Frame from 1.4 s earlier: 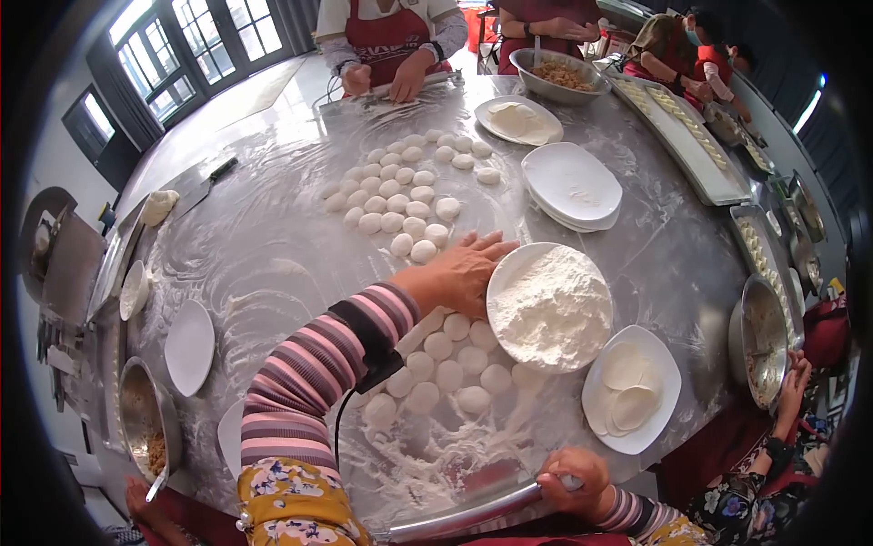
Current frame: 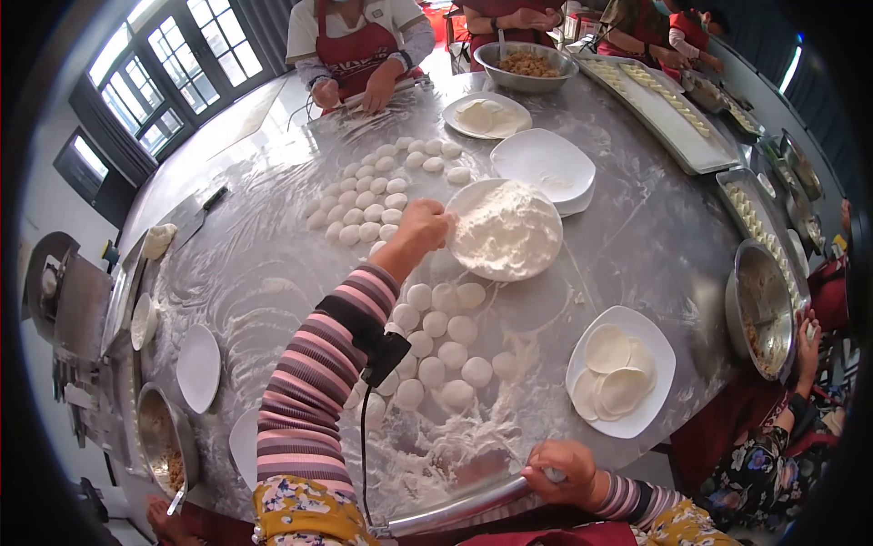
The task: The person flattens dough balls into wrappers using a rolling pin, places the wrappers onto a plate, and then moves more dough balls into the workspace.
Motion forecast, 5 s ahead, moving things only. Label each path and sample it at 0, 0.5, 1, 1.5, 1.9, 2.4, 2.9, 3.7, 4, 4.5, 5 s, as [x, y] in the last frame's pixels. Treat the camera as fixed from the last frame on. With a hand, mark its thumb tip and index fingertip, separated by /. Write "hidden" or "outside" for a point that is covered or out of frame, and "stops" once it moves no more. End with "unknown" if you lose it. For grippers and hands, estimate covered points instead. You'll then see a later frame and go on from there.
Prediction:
steel rolling pin with handle: [461, 506] [458, 523] [462, 537] [474, 534] [470, 532] [465, 521] [467, 508] [472, 520] [468, 521] [473, 530] [465, 514]
white dough piece: [457, 394] [457, 394] [457, 394] [467, 407] [472, 420] [475, 420] [474, 407] [478, 419] stops
left hand: [454, 217]/[451, 229] [473, 392]/[478, 353] [378, 417]/[360, 390] [471, 469]/[457, 461] [469, 473]/[459, 466] [461, 472]/[459, 467] [464, 468]/[459, 466] [464, 477]/[458, 475] [461, 467]/[456, 462] [465, 473]/[461, 467] [448, 483]/[441, 475]
right hand: [520, 473]/[535, 460] [527, 469]/[543, 465] [535, 476]/[550, 472] [538, 480]/[554, 478] [536, 477]/[551, 476] [524, 456]/[542, 453] [507, 437]/[524, 431] [526, 453]/[543, 451] [520, 453]/[533, 452] [533, 464]/[544, 465] [537, 457]/[550, 459]

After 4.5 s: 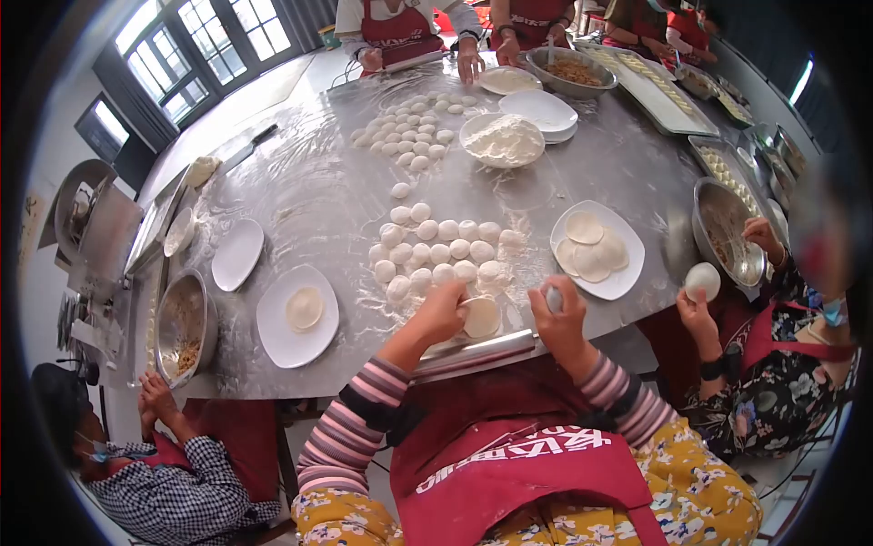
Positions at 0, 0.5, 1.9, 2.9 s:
steel rolling pin with handle: [475, 354] [468, 347] [475, 326] [477, 344]
right hand: [524, 283]/[533, 275] [528, 282]/[538, 277] [505, 256]/[516, 250] [519, 271]/[533, 260]

